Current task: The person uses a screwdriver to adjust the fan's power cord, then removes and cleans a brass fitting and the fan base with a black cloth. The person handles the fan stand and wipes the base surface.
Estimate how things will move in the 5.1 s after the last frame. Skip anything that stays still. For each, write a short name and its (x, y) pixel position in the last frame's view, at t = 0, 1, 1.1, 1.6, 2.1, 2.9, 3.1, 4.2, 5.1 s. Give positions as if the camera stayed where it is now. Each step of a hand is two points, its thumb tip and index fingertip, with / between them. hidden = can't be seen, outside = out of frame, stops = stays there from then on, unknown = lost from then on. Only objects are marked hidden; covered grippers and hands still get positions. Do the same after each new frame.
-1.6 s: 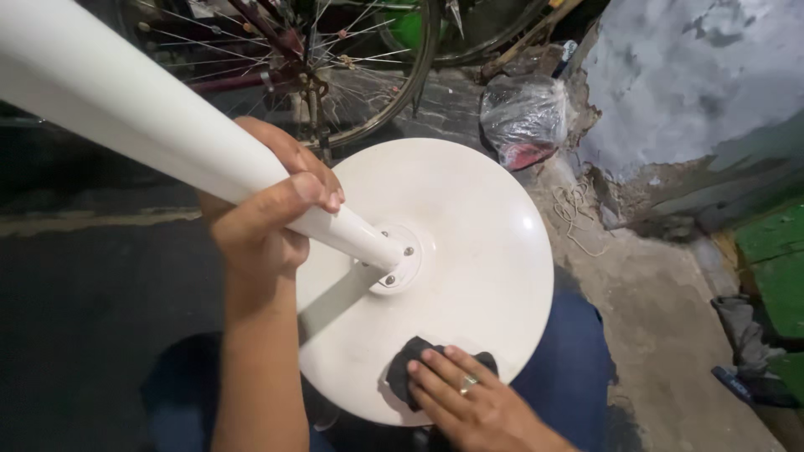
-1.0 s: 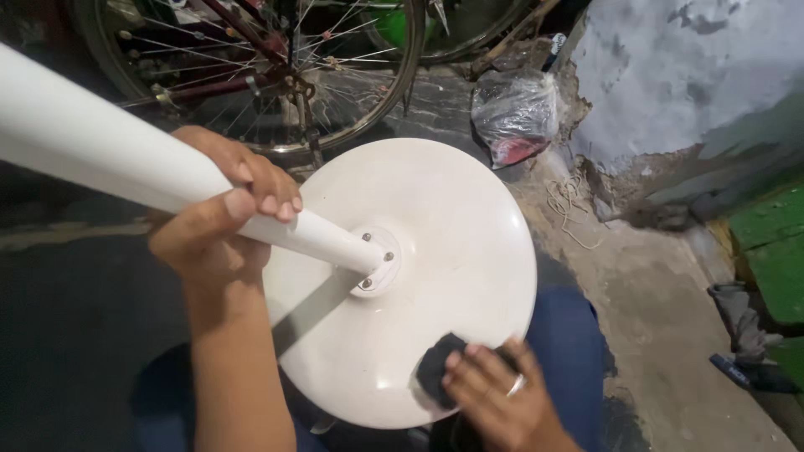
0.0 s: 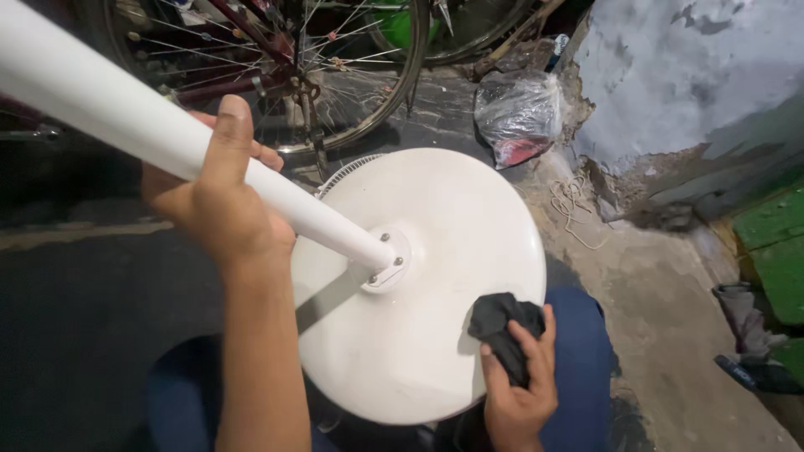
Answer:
black cloth: (505, 329) (474, 246) (405, 343) (407, 283) (415, 318) (474, 318) (516, 223) (516, 296) (457, 297)
left hand: (233, 106)/(220, 127) (288, 131)/(265, 131) (290, 129)/(272, 133) (307, 147)/(290, 147) (307, 149)/(297, 144) (276, 151)/(256, 137) (277, 157)/(257, 143) (239, 115)/(223, 118) (266, 127)/(242, 125)
right hand: (486, 345)/(509, 324) (480, 289)/(470, 252) (436, 373)/(419, 338) (433, 317)/(417, 281) (455, 346)/(431, 306) (509, 342)/(484, 307) (537, 247)/(529, 215) (505, 314)/(533, 284) (468, 346)/(458, 297)

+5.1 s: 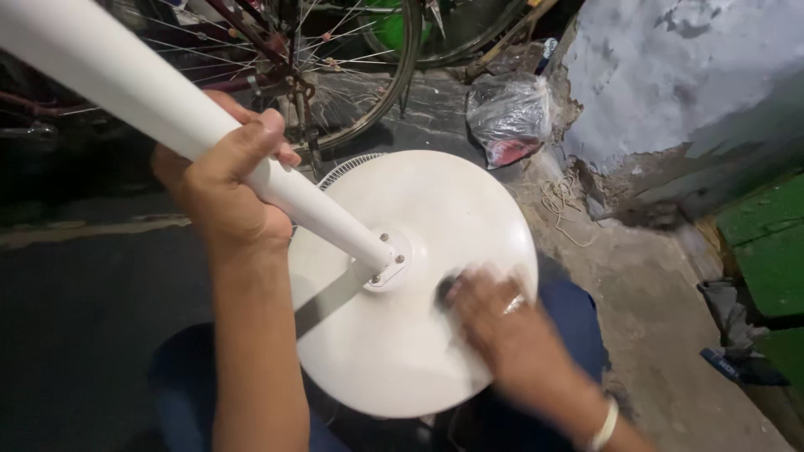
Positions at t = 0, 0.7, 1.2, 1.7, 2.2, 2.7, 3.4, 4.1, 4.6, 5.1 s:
white fan stand with round base: (379, 256) (389, 253) (388, 262) (387, 266) (400, 265) (405, 261) (401, 259) (398, 267) (403, 259) (411, 260)
black cloth: (454, 291) (419, 299) (423, 297) (410, 336) (451, 372) (528, 249) (522, 310) (429, 345) (427, 332) (523, 276)
left hand: (268, 121)/(245, 118) (292, 138)/(267, 125) (317, 147)/(297, 139) (322, 149)/(306, 141) (312, 155)/(301, 132) (272, 161)/(260, 145) (296, 165)/(280, 153) (315, 178)/(305, 160) (323, 173)/(309, 152) (312, 178)/(299, 167)
right hand: (465, 339)/(454, 291) (452, 320)/(430, 285) (456, 304)/(441, 269) (436, 365)/(414, 336) (477, 385)/(465, 362) (559, 281)/(551, 243) (544, 297)/(537, 277) (436, 372)/(418, 333) (424, 386)/(400, 344) (519, 286)/(531, 266)

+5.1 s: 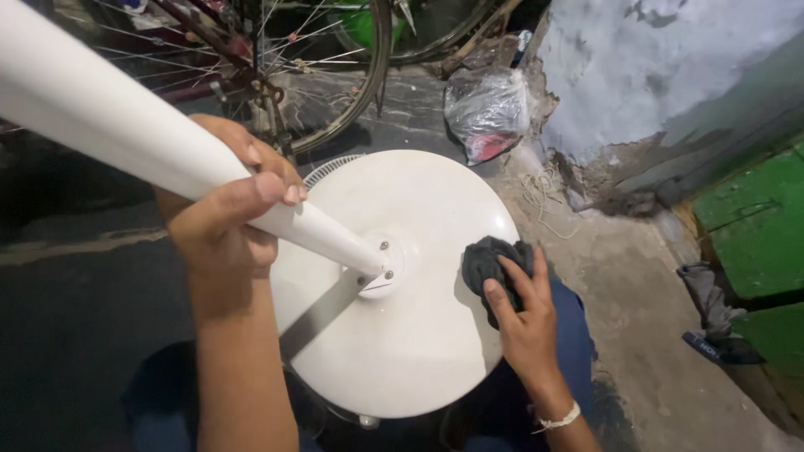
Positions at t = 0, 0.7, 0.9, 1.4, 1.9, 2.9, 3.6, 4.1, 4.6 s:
white fan stand with round base: (371, 262) (349, 269) (338, 270) (322, 269) (320, 270) (323, 268) (341, 268) (337, 255) (346, 259)
black cloth: (494, 270) (468, 317) (461, 319) (390, 344) (377, 343) (394, 349) (408, 268) (412, 346) (486, 298)
left hand: (261, 187)/(246, 177) (243, 112)/(204, 112) (260, 126)/(229, 124) (273, 137)/(246, 139) (287, 144)/(263, 148) (276, 181)/(258, 155) (299, 188)/(278, 167) (254, 173)/(232, 152) (247, 193)/(223, 167)
right hand: (490, 280)/(501, 259) (460, 326)/(475, 314) (455, 335)/(474, 306) (404, 358)/(395, 314) (402, 351)/(379, 315) (427, 362)/(399, 328) (431, 281)/(414, 245) (437, 363)/(412, 327) (511, 249)/(496, 243)

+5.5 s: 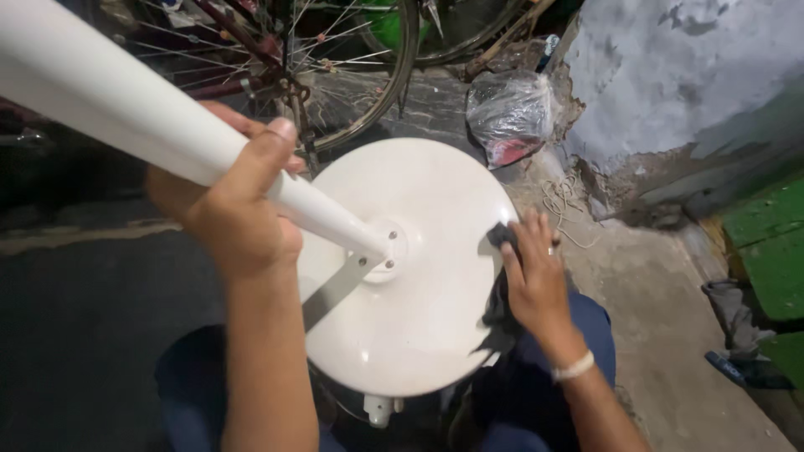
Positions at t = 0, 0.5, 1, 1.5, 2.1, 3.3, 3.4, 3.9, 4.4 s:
white fan stand with round base: (374, 247) (381, 256) (376, 254) (386, 256) (430, 261) (439, 235) (454, 236) (571, 221) (607, 214)
black cloth: (501, 284) (495, 250) (468, 232) (439, 233) (484, 194) (451, 241) (456, 249) (539, 232) (586, 217)
left hand: (280, 135)/(249, 129) (324, 147)/(301, 143) (356, 155)/(344, 160) (381, 174)/(361, 157) (409, 202)/(376, 160) (478, 154)/(455, 159) (499, 152)/(474, 160) (672, 145)/(636, 128) (755, 111)/(732, 63)
right hand: (506, 247)/(513, 220) (499, 229)/(502, 199) (466, 232)/(468, 199) (436, 231)/(430, 203) (488, 206)/(483, 182) (437, 259)/(450, 200) (437, 285)/(459, 206) (511, 228)/(541, 196) (566, 210)/(590, 198)

